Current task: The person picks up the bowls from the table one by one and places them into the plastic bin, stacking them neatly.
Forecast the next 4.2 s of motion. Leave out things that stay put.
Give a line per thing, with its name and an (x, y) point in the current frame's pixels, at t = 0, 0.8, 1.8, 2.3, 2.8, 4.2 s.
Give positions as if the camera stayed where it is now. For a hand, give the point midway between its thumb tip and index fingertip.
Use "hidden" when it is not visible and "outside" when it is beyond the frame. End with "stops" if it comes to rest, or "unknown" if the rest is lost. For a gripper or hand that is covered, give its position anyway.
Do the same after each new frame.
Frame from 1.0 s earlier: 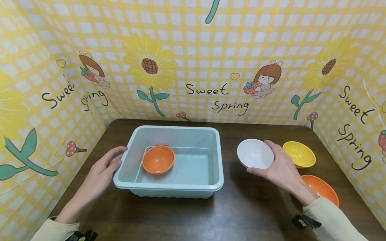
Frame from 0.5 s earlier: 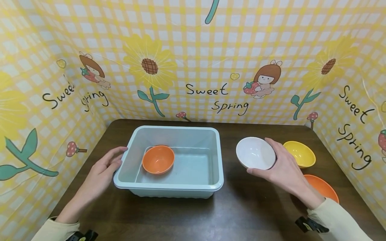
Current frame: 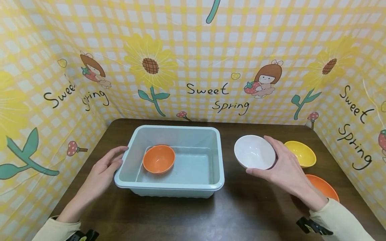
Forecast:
white bowl: (255, 153) (248, 148) (219, 139) (210, 137) (200, 136) (172, 134)
right hand: (248, 151) (241, 146) (212, 139) (203, 137) (195, 135) (168, 132)

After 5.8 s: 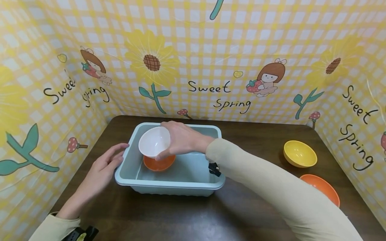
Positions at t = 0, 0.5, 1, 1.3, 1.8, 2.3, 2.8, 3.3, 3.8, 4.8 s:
white bowl: (155, 143) (154, 148) (155, 151) (156, 152) (155, 154) (155, 154) (155, 156) stops
right hand: (152, 141) (151, 146) (152, 150) (153, 151) (153, 154) (153, 154) (153, 155) (153, 156) (151, 154) (156, 144)

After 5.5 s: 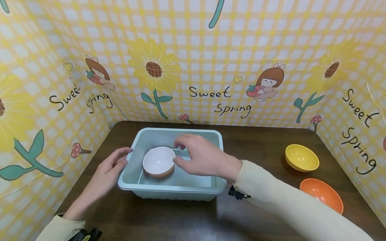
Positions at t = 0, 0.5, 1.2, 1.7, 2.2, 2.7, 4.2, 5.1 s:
right hand: (168, 154) (185, 162) (208, 179) (224, 183) (255, 180) (272, 180) (319, 192) (313, 193)

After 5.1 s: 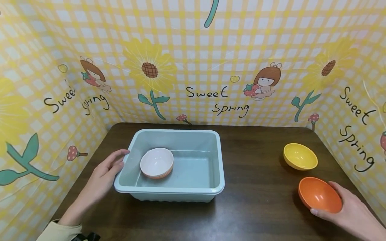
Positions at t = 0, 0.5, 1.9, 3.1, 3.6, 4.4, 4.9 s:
orange bowl: (320, 196) (320, 196) (318, 195) (314, 188) (310, 183) (301, 177) (295, 171)
right hand: (312, 192) (312, 192) (311, 190) (306, 184) (302, 180) (292, 174) (286, 168)

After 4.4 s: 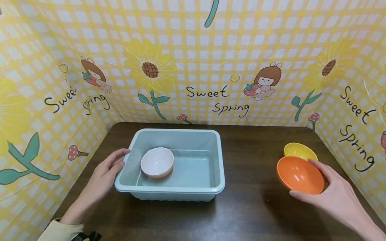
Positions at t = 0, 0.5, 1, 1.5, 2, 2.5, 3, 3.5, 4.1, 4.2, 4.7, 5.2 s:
orange bowl: (300, 176) (295, 170) (286, 164) (271, 159) (255, 154) (238, 151) (226, 150) (213, 147) (198, 146) (195, 146) (187, 144) (175, 142)
right hand: (292, 173) (287, 168) (276, 163) (262, 158) (246, 153) (231, 150) (219, 149) (205, 147) (191, 145) (188, 146) (181, 143) (168, 141)

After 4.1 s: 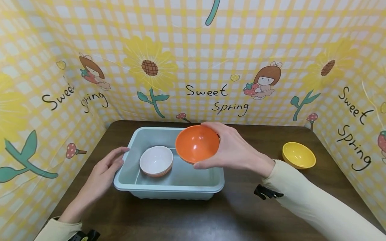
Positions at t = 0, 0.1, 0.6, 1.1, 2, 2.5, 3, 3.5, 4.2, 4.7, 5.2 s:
orange bowl: (198, 145) (195, 145) (187, 143) (175, 141) (162, 140) (156, 140) (154, 145) (154, 150) (153, 156) stops
right hand: (191, 144) (188, 145) (181, 141) (168, 140) (158, 140) (153, 139) (151, 144) (150, 150) (150, 155) (150, 157) (150, 159)

